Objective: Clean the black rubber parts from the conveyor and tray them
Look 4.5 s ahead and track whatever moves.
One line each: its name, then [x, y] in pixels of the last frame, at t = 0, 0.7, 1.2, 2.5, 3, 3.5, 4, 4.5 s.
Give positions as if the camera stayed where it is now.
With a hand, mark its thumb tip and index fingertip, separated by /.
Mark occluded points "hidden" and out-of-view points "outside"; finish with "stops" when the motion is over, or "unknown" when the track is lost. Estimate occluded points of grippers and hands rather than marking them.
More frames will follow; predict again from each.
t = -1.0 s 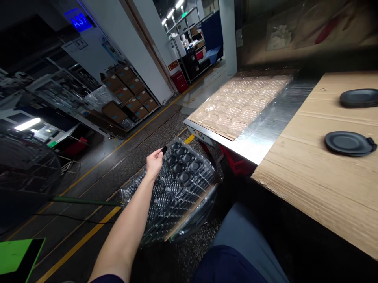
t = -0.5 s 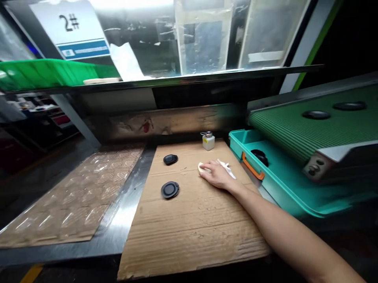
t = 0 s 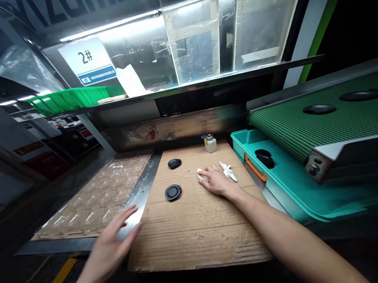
half-round white sponge pad: [200, 173] [201, 174] [200, 177] [201, 171] [200, 170] [199, 168] [197, 167] [198, 165]
black oval rubber part: [173, 192] [159, 193] [161, 198] hidden hidden [168, 196] stops
black oval rubber part: [319, 108] [319, 108] [319, 108] [319, 108] [320, 101] [201, 159] [192, 168] [197, 162]

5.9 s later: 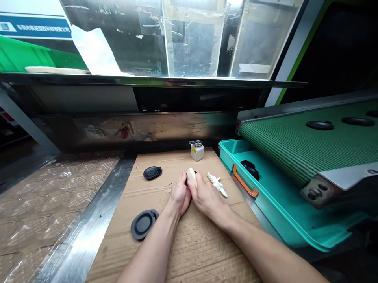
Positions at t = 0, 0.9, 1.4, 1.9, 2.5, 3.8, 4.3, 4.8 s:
half-round white sponge pad: [191, 176] [196, 173] [195, 179] [208, 166] [203, 170] [206, 207] stops
small white rag: [217, 184] [217, 184] [217, 184] [217, 184] [217, 184] [210, 174] [197, 141] [196, 143]
black oval rubber part: [187, 181] [185, 178] [185, 177] [186, 175] [181, 175] [192, 174] [197, 177] [202, 181]
left hand: [186, 171]/[193, 169] [189, 172]/[195, 171] [185, 172]/[193, 170] [182, 171]/[191, 168] [177, 172]/[187, 166] [198, 175]/[190, 163] [194, 171]/[198, 174] [184, 170]/[197, 173]
right hand: [192, 180]/[196, 177] [197, 170]/[201, 176] [196, 174]/[203, 180] [207, 165]/[210, 171] [202, 171]/[206, 178] [208, 175]/[209, 175] [201, 141]/[199, 142] [199, 143]/[198, 144]

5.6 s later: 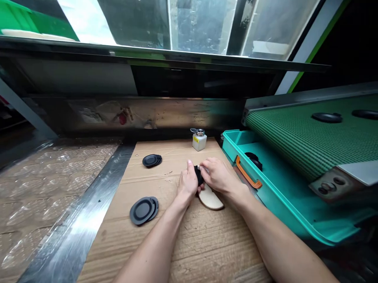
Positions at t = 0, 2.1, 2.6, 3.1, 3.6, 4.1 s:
half-round white sponge pad: [211, 199] [211, 199] [211, 199] [211, 199] [211, 199] [199, 172]
black oval rubber part: [198, 175] hidden hidden hidden [185, 171] [179, 168]

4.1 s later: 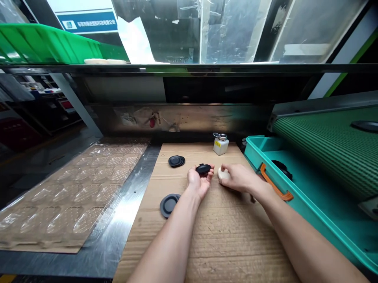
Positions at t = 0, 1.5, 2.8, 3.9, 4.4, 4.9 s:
black oval rubber part: [203, 169] [178, 155] hidden hidden hidden hidden
stack of black rubber parts: [176, 161] [176, 161] hidden outside outside outside
left hand: [198, 165]/[208, 164] [180, 149]/[176, 150] unknown
right hand: [223, 181]/[223, 174] [220, 178]/[222, 171] outside outside outside outside

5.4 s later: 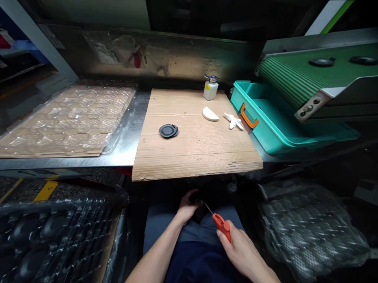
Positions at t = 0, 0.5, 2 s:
stack of black rubber parts: [195, 197] [194, 197] [186, 207]
left hand: [202, 200]/[198, 191] [199, 195]/[195, 189] [200, 220]/[188, 191]
right hand: [221, 231]/[223, 235] [222, 235]/[223, 238] [257, 186]/[255, 184]

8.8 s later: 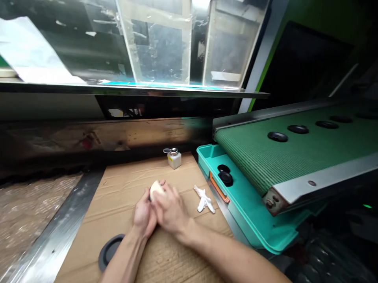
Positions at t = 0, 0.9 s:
half-round white sponge pad: [157, 190] [166, 191]
black oval rubber part: [151, 197] [159, 191]
right hand: [159, 195]/[157, 190] [164, 195]/[167, 182]

